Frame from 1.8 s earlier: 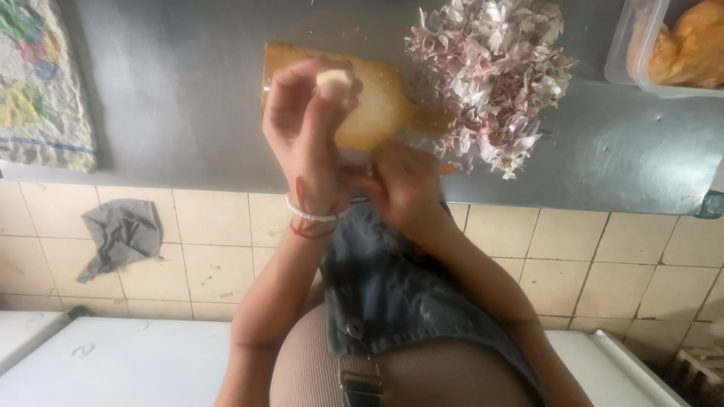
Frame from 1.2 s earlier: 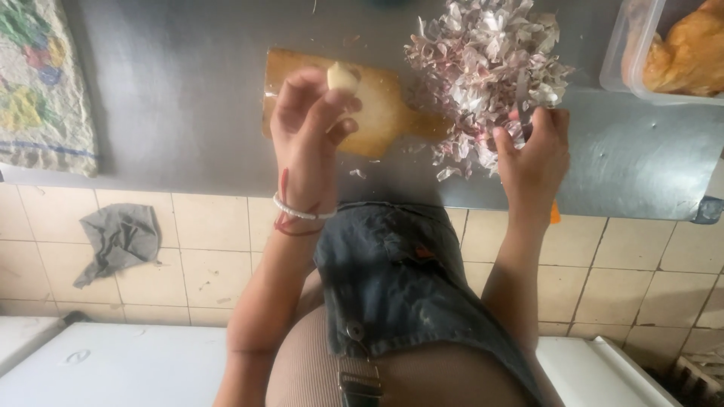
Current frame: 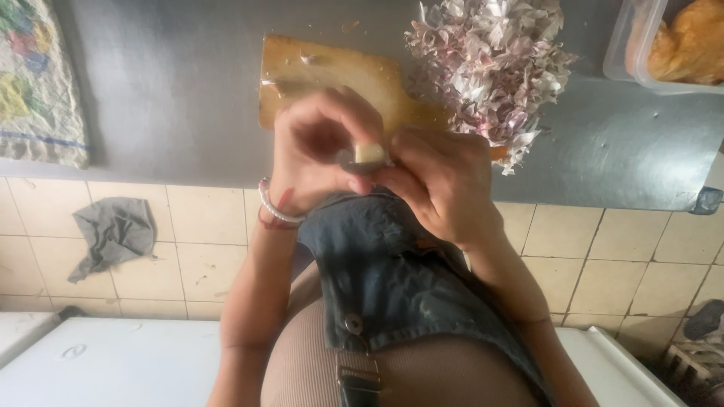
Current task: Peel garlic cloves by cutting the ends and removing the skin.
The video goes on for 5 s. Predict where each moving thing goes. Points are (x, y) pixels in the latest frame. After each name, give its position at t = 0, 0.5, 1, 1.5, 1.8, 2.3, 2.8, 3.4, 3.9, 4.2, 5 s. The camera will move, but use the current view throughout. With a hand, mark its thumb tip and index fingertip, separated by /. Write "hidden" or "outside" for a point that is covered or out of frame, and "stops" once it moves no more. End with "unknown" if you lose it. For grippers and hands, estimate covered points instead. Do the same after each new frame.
paring knife with orange handle: (396, 163) (505, 109) (470, 145) (439, 158) (455, 155) (451, 160) (427, 151) (422, 170) (528, 109) (497, 100) (409, 123)
plump garlic clove: (369, 153) (357, 123) (384, 140) (383, 175) (389, 181) (395, 178) (399, 151) (373, 120) (355, 98) (367, 97) (372, 129)
left hand: (372, 192)/(366, 146) (361, 144)/(339, 110) (377, 136)/(375, 121) (383, 164)/(388, 152) (389, 165)/(394, 158) (398, 164)/(403, 158) (383, 137)/(393, 141) (363, 123)/(387, 109) (350, 106)/(356, 75) (360, 109)/(366, 80) (378, 133)/(381, 99)
right hand: (366, 166)/(389, 173) (501, 116)/(491, 113) (436, 164)/(457, 150) (383, 195)/(421, 162) (380, 197)/(427, 169) (380, 196)/(429, 172) (399, 171)/(433, 163) (370, 184)/(404, 167) (510, 117)/(517, 106) (484, 103)/(484, 94) (369, 121)/(402, 117)

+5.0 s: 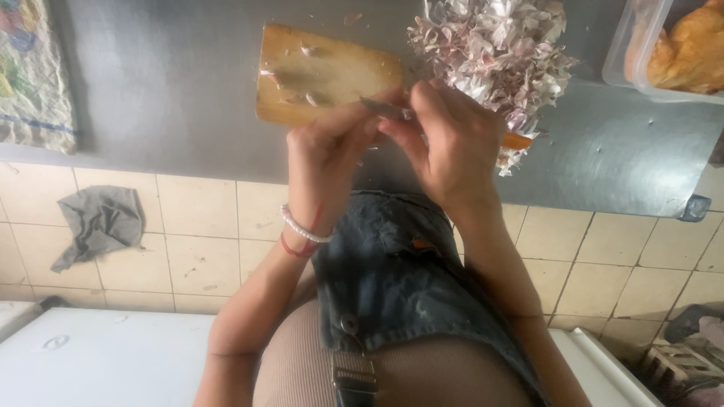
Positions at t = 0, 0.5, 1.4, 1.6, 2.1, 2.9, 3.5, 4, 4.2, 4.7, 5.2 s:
paring knife with orange handle: (416, 118) (445, 137) (533, 139) (512, 154) (494, 153) (438, 150) (398, 143) (385, 156) (388, 157) (388, 157) (384, 135)
plump garlic clove: (379, 122) (391, 141) (320, 59) hidden hidden hidden hidden hidden hidden hidden hidden
long garlic clove: (279, 77) (279, 77) hidden hidden hidden (267, 82) (372, 120) hidden hidden hidden hidden
left hand: (385, 126)/(390, 92) (393, 145)/(399, 124) (319, 58)/(313, 33) outside outside (273, 75)/(269, 74) (377, 118)/(374, 124) (379, 119)/(379, 123) (380, 123)/(380, 123) (380, 121)/(380, 123) (374, 118)/(377, 119)
right hand: (376, 114)/(409, 112) (370, 138)/(417, 141) (520, 144)/(531, 114) (491, 152)/(509, 132) (491, 167)/(498, 143) (428, 161)/(429, 146) (401, 155)/(396, 139) (397, 173)/(395, 170) (395, 169)/(399, 128) (394, 169)/(400, 135) (386, 148)/(388, 128)

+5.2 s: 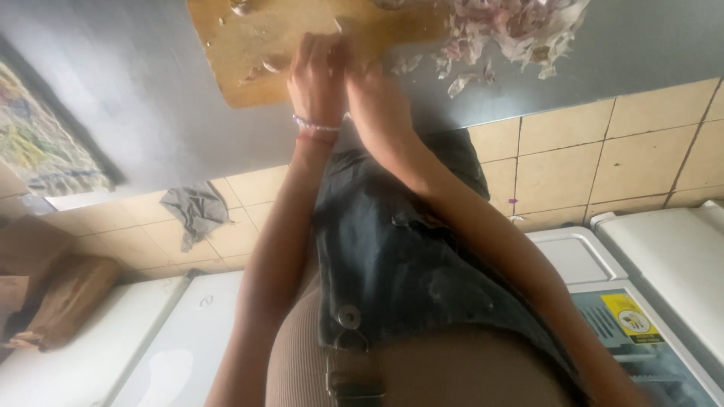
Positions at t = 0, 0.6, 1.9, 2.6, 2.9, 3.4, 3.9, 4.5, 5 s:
paring knife with orange handle: (353, 62) (358, 66) (435, 46) (367, 85) (366, 99) (361, 120) (376, 131) (413, 171) (525, 23)
long garlic clove: hidden (310, 42) (265, 5) (308, 97) (316, 121) (319, 129) (329, 156) (283, 125) (272, 130)
left hand: (337, 43)/(339, 43) (323, 37)/(326, 24) (268, 19)/(247, 4) (309, 101)/(292, 81) (322, 146)/(299, 102) (338, 135)/(314, 118) (353, 192)/(315, 137) (315, 125)/(281, 104) (281, 155)/(248, 110)
right hand: (361, 79)/(354, 51) (363, 88)/(349, 31) (433, 49)/outside (317, 102)/(348, 80) (312, 113)/(362, 113) (326, 131)/(369, 132) (355, 161)/(369, 141) (383, 180)/(399, 184) (502, 31)/(513, 1)

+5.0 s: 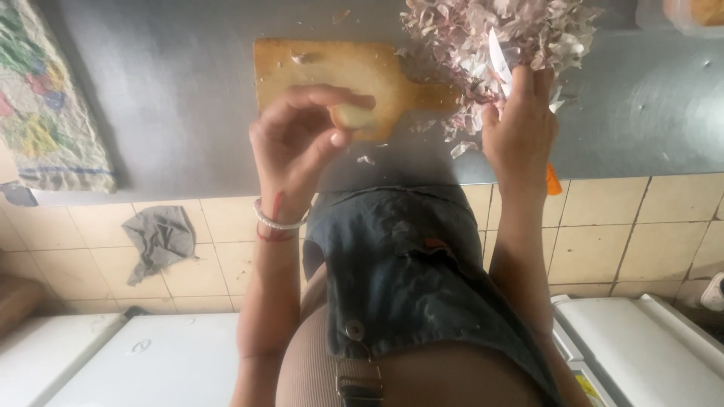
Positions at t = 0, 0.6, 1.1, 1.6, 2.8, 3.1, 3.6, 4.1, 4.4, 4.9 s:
paring knife with orange handle: (516, 99) (547, 95) (409, 137) (407, 148) (407, 127) (412, 140) (446, 148) (429, 114) (388, 124) (504, 75)
long garlic clove: (354, 116) (347, 117) (364, 135) (368, 142) (371, 135) (387, 130) (383, 143) (352, 116) (355, 111) (327, 82)
left hand: (355, 137)/(342, 99) (348, 141)/(334, 106) (362, 157)/(353, 121) (368, 168)/(354, 137) (383, 147)/(366, 123) (384, 152)/(369, 124) (378, 137)/(380, 122) (339, 115)/(346, 96) (347, 107)/(353, 93) (315, 81)/(329, 67)
right hand: (499, 103)/(509, 83) (513, 85)/(534, 66) (364, 147)/(397, 140) (369, 146)/(404, 157) (380, 133)/(394, 139) (385, 146)/(414, 156) (377, 143)/(420, 166) (386, 167)/(418, 130) (370, 122)/(368, 124) (479, 68)/(483, 67)

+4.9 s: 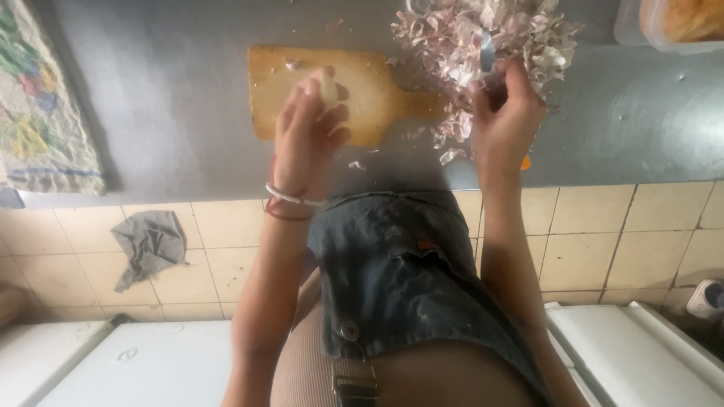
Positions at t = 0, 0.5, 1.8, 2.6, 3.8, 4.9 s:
paring knife with orange handle: (496, 85) (524, 81) (413, 136) (378, 134) (372, 136) (408, 114)
small garlic clove: (294, 66) (294, 66) (294, 66) (349, 115) hidden (289, 55)
left hand: (316, 86)/(329, 74) outside (272, 93)/(265, 81) (352, 111)/(349, 113) (353, 109)/(355, 103) (291, 61)/(284, 40)
right hand: (472, 78)/(476, 77) (501, 89)/(510, 87) (415, 142)/(406, 113) (386, 155)/(376, 127) (374, 144)/(367, 115) (415, 115)/(391, 76)

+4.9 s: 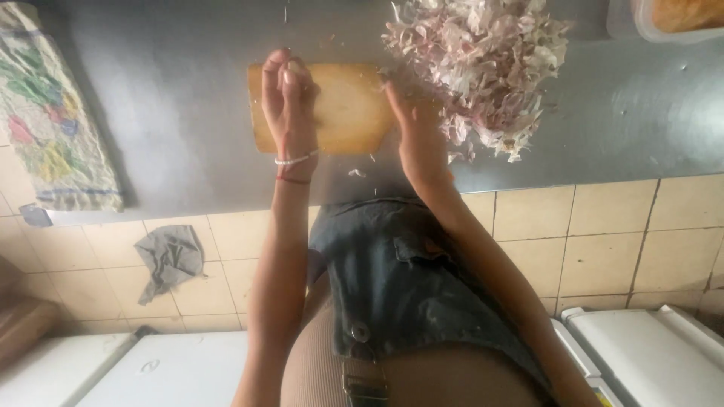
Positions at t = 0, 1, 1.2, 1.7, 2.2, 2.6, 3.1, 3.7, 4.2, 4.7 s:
paring knife with orange handle: (409, 119) (399, 145) (395, 126) (362, 155) (378, 167) (375, 173) (369, 191) (373, 169) (379, 172) (391, 196)
small garlic clove: (294, 68) (346, 150) (338, 162) (345, 172) (334, 191) (336, 190) (319, 165) (335, 191) (334, 185) (347, 212)
left hand: (296, 72)/(288, 54) (345, 152)/(352, 128) (336, 163)/(353, 144) (342, 179)/(360, 158) (314, 193)/(350, 160) (324, 193)/(351, 177) (311, 173)/(327, 150) (331, 197)/(318, 174) (325, 188)/(318, 175) (349, 211)/(355, 194)
right hand: (416, 120)/(391, 83) (396, 149)/(385, 149) (405, 144)/(389, 143) (354, 170)/(359, 171) (334, 184)/(374, 170) (330, 186)/(337, 163) (331, 201)/(357, 192) (332, 215)/(388, 170) (328, 198)/(383, 174) (374, 217)/(367, 176)

